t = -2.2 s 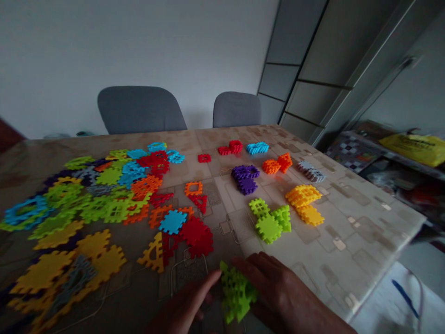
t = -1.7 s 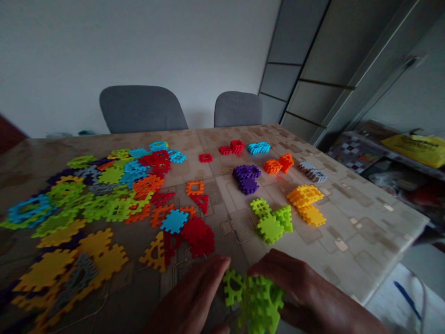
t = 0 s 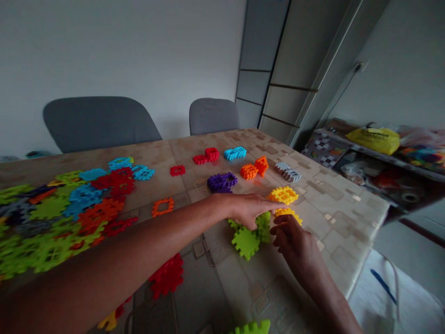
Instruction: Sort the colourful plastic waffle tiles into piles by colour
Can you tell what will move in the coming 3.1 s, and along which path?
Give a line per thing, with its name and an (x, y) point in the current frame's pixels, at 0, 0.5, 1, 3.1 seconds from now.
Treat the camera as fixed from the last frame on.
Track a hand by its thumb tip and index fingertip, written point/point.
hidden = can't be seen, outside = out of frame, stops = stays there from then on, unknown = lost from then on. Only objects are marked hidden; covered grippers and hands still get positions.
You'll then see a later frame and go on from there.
stack of green triangle tiles: (252, 328) (252, 328) (252, 328) outside
left hand: (253, 225)/(288, 208) (246, 213)/(260, 210) (254, 216)/(262, 218) outside
right hand: (279, 229)/(274, 226) (274, 229)/(270, 227) (276, 229)/(270, 224) (276, 316)/(268, 326)

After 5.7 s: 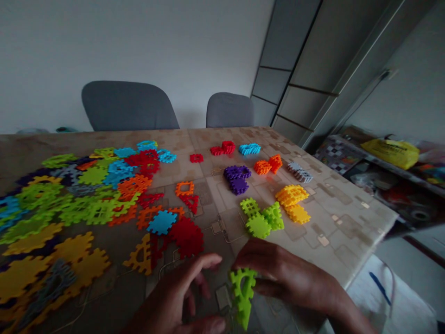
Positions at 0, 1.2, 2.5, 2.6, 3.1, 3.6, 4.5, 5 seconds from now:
stack of green triangle tiles: (243, 293) (278, 213) stops
left hand: (211, 307)/(218, 261) (269, 248)/(272, 205) (263, 229)/(268, 191) (273, 228)/(278, 187) (270, 224)/(276, 197) (270, 220)/(275, 198) (263, 211)/(275, 199) (265, 213)/(278, 201)
right hand: (246, 290)/(232, 279) (283, 208)/(270, 203) (292, 198)/(284, 195) (292, 199)/(289, 195) (292, 199)/(289, 192) (293, 203)/(287, 197) (289, 233)/(281, 224) (276, 228)/(279, 236)

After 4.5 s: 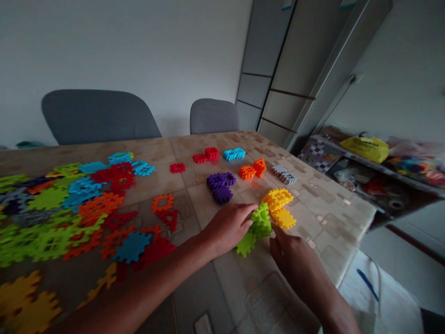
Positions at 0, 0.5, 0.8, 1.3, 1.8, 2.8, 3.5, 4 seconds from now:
left hand: (247, 220)/(259, 206) (249, 222)/(262, 208) (245, 217)/(259, 207) (246, 217)/(259, 207) (230, 221)/(245, 208) (240, 258)/(244, 228) (235, 256)/(237, 223) (224, 224)/(243, 215)
right hand: (275, 240)/(267, 231) (262, 237)/(266, 245) (267, 235)/(268, 231) (270, 224)/(270, 216) (260, 220)/(264, 197) (273, 220)/(276, 205) (276, 230)/(272, 212) (273, 201)/(256, 196)

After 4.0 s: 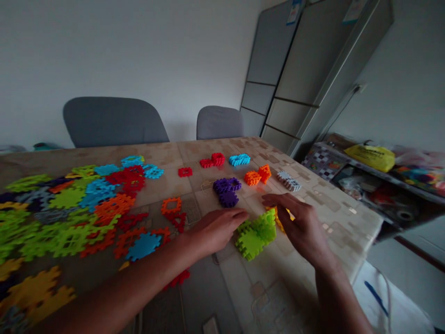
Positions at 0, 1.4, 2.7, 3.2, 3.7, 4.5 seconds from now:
right hand: (280, 207)/(263, 202) (284, 210)/(270, 207) outside outside outside outside

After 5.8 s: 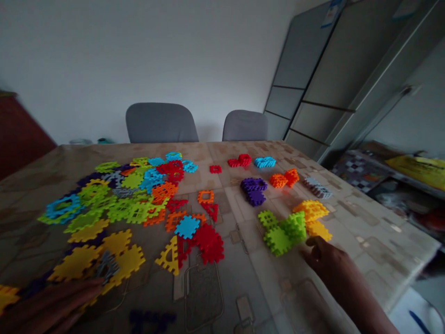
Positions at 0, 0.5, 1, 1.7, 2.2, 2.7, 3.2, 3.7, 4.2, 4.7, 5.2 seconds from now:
stack of green triangle tiles: (294, 225) (294, 225) (293, 223) (291, 220) (289, 216) stops
right hand: (304, 248)/(305, 250) (297, 241)/(297, 246) (295, 241)/(295, 243) (292, 237)/(292, 239) (289, 232)/(290, 232) (287, 232)/(290, 235) (287, 232)/(289, 235) (287, 232)/(289, 236) (278, 256)/(283, 234) (278, 250)/(287, 248) (279, 251)/(288, 247)

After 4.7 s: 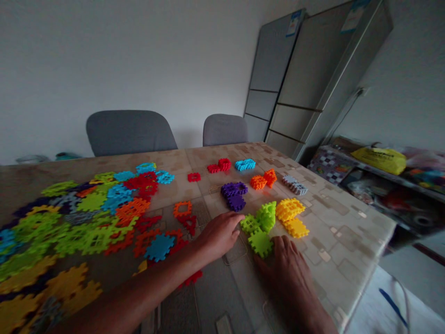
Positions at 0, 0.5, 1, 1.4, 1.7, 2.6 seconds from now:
left hand: (235, 231)/(246, 219) (242, 235)/(252, 214) (242, 236)/(250, 211) (242, 230)/(251, 209) (237, 232)/(249, 211) (242, 234)/(252, 216)

